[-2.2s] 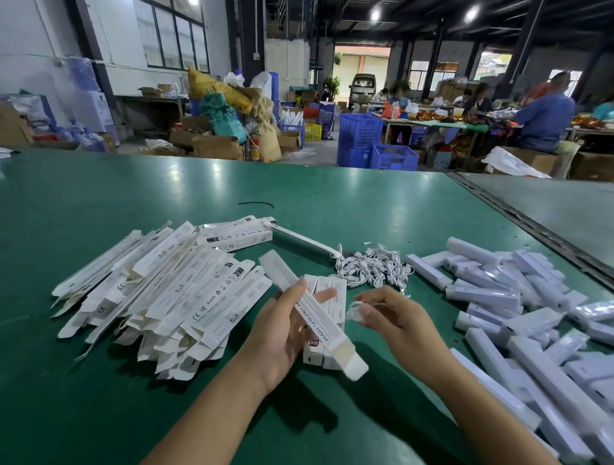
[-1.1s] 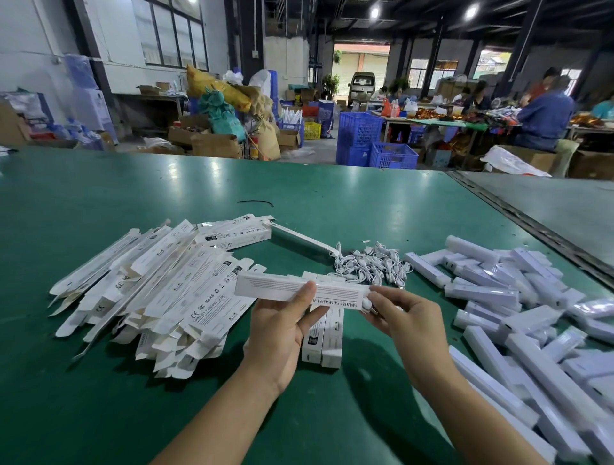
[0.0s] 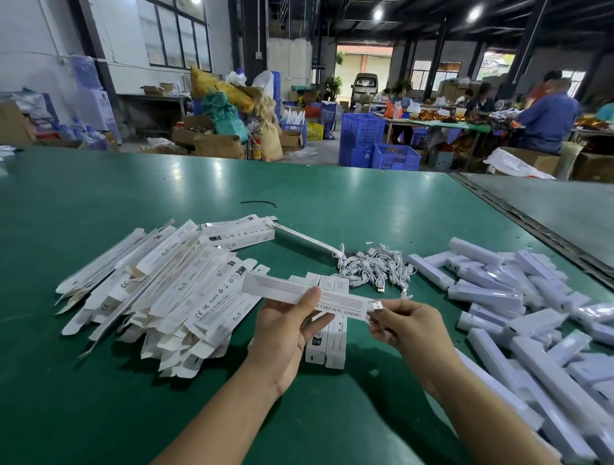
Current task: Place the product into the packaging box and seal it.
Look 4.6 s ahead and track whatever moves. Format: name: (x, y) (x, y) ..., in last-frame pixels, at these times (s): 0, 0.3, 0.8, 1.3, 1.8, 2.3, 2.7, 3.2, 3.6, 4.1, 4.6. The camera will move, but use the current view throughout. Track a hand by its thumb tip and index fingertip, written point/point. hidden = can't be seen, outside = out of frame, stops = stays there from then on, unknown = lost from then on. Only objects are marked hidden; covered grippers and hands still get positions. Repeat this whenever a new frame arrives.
white printed packaging box: (307, 295) (300, 294) (293, 289) (310, 295) (313, 292) (318, 288) (316, 277) (329, 279) (315, 279) (328, 287) (343, 291)
coiled white cable: (374, 307) (363, 308) (356, 305) hidden hidden hidden hidden hidden hidden hidden hidden
left hand: (316, 291)/(315, 282) (309, 289)/(308, 281) (303, 283)/(305, 281) (310, 280)/(256, 254) (318, 287)/(306, 263) (352, 318)/(334, 278) (336, 308)/(340, 284) (338, 307)/(351, 286) (337, 300)/(346, 285) (338, 309)/(354, 299) (365, 331)/(362, 308)
right hand: (368, 312)/(367, 313) (367, 309)/(358, 308) (362, 310)/(354, 303) (347, 328)/(343, 319) (348, 324)/(348, 324) (355, 315)/(359, 318) (340, 331)/(337, 313) (346, 323)/(356, 310) (347, 318)/(349, 316) (344, 322)/(351, 315) (357, 303)/(356, 305)

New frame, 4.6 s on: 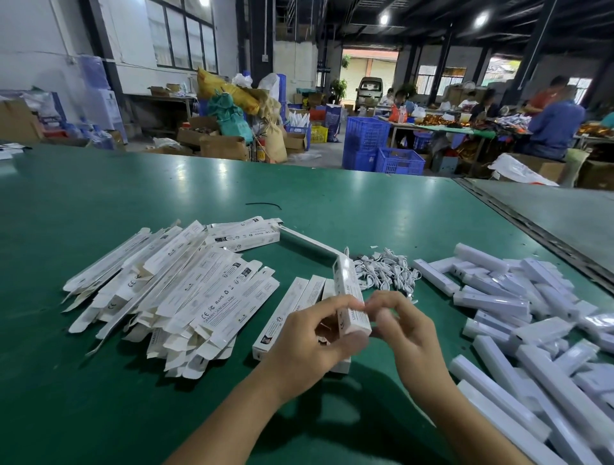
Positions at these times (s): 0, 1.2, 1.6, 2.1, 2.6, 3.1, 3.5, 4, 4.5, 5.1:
white printed packaging box: (350, 295) (355, 329) (372, 355) stops
white printed packaging box: (244, 310) (244, 310) (264, 291) (252, 263) (325, 274) (341, 291) (327, 273) (331, 299) (341, 296) (370, 281)
white printed packaging box: (280, 316) (290, 307) (281, 331) stops
left hand: (372, 336)/(369, 313) (290, 300)/(288, 283) (248, 312)/(251, 277) (225, 284)/(233, 250) (324, 277)/(310, 265) (329, 274)/(331, 284) (321, 285)/(324, 279) (301, 268)/(296, 261) (305, 269)/(298, 252) (380, 323)/(366, 280)
right hand: (364, 307)/(363, 310) (357, 325)/(354, 332) (359, 320)/(355, 335) (360, 319)/(353, 330) (366, 307)/(355, 313) (345, 310)/(318, 323) (336, 314)/(309, 298) (349, 318)/(333, 303) (351, 320)/(343, 308) (379, 292)/(363, 302)

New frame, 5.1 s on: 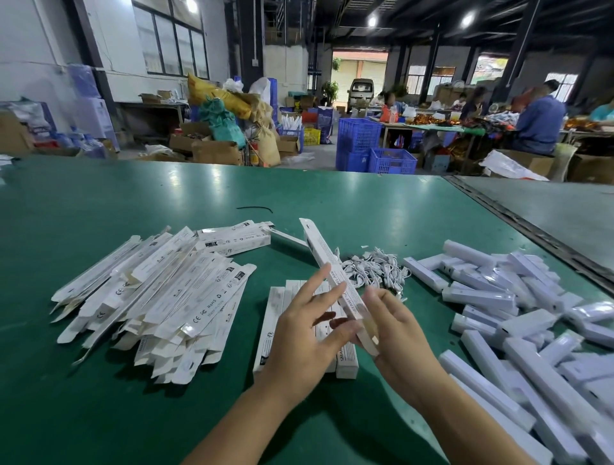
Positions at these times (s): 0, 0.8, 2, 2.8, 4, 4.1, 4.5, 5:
white printed packaging box: (336, 278) (328, 280) (322, 283) (325, 284) (293, 290) (289, 287) (282, 288) (272, 286)
white light bar: (475, 326) (475, 326) (475, 326) (475, 326) (475, 326) (475, 326) (462, 329) (407, 308)
left hand: (364, 321)/(350, 279) (346, 313)/(340, 286) (347, 325)/(340, 285) (347, 326)/(345, 299) (300, 284)/(303, 294) (289, 281)/(294, 290) (278, 279)/(279, 287) (270, 277)/(271, 285)
right hand: (364, 290)/(349, 300) (346, 314)/(358, 315) (350, 315)/(348, 308) (340, 323)/(365, 277) (367, 312)/(366, 313) (387, 314)/(395, 303) (423, 329)/(407, 300) (412, 306)/(404, 295)

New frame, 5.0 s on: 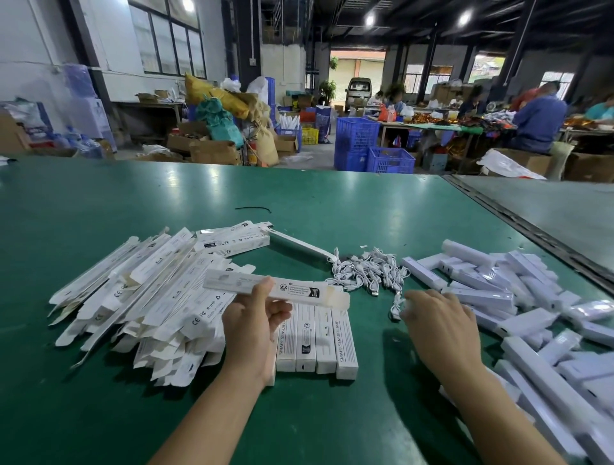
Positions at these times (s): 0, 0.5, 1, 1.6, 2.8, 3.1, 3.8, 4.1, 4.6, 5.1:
white printed packaging box: (272, 288) (265, 287) (261, 284) (284, 288) (304, 294) (294, 289) (275, 288) (295, 290) (313, 304) (317, 307)
white light bar: (408, 309) (387, 284) (369, 288) (368, 293) (370, 305) hidden hidden hidden hidden hidden
coiled white cable: (396, 308) (396, 308) (396, 308) (396, 308) (396, 308) (396, 308) (377, 314) hidden hidden hidden
left hand: (269, 279)/(271, 287) (262, 279)/(264, 286) (261, 277)/(266, 285) (288, 283)/(291, 285) (312, 293)/(315, 292) (299, 283)/(306, 289) (277, 279)/(280, 284) (289, 280)/(307, 286) (304, 286)/(324, 291) (308, 287)/(334, 295)
right hand: (412, 307)/(404, 295) (419, 278)/(413, 272) (398, 287)/(390, 286) (389, 288)/(387, 292) (362, 298)/(367, 335) (378, 289)/(345, 302) (378, 317)/(372, 306) (358, 313)/(359, 305) (346, 333)/(331, 322) (344, 335)/(335, 322)

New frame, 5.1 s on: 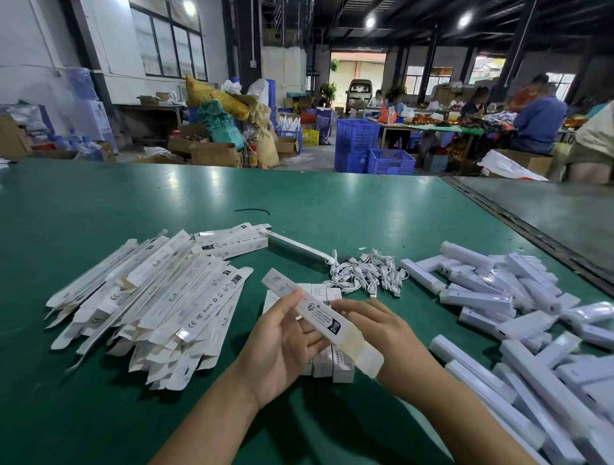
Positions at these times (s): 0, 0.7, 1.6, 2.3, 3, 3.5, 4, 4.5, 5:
white printed packaging box: (313, 310) (308, 311) (283, 288) (291, 292) (284, 288) (314, 281) (321, 283) (322, 289) (320, 294)
left hand: (303, 290)/(330, 298) (300, 289)/(320, 294) (286, 282)/(292, 286) (298, 289)/(303, 290) (290, 285)/(294, 283) (321, 304)/(330, 272) (341, 314)/(332, 287) (326, 308)/(327, 290) (327, 311)/(334, 294)
right hand: (340, 338)/(331, 325) (338, 340)/(333, 325) (356, 304)/(359, 297) (358, 306)/(367, 303) (344, 333)/(333, 289) (342, 319)/(348, 324) (343, 313)/(345, 315) (335, 348)/(326, 313) (345, 316)/(344, 302)

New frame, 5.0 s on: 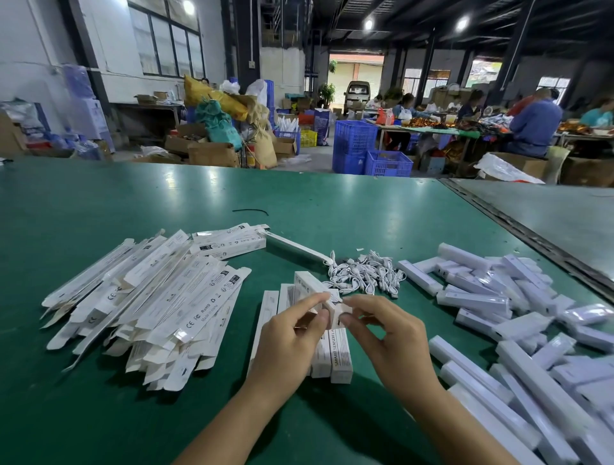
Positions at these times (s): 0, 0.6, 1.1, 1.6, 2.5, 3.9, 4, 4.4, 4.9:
white printed packaging box: (319, 295) (319, 290) (329, 289) (359, 319) (355, 334) (358, 361) stops
white printed packaging box: (213, 302) (213, 302) (213, 302) (213, 302) (228, 292) (370, 284) (366, 290) (363, 310) (307, 285)
left hand: (326, 312)/(333, 295) (334, 312)/(335, 296) (339, 315)/(341, 299) (373, 374)/(377, 326) (228, 315)/(229, 289) (352, 323)/(357, 294) (355, 326)/(356, 293) (356, 338)/(358, 326) (314, 290)/(319, 271)
right hand: (344, 317)/(343, 303) (342, 323)/(340, 319) (334, 323)/(339, 303) (353, 309)/(363, 302) (346, 314)/(346, 317) (359, 298)/(359, 287) (361, 296)/(359, 282) (357, 300)/(349, 292) (342, 326)/(336, 300)

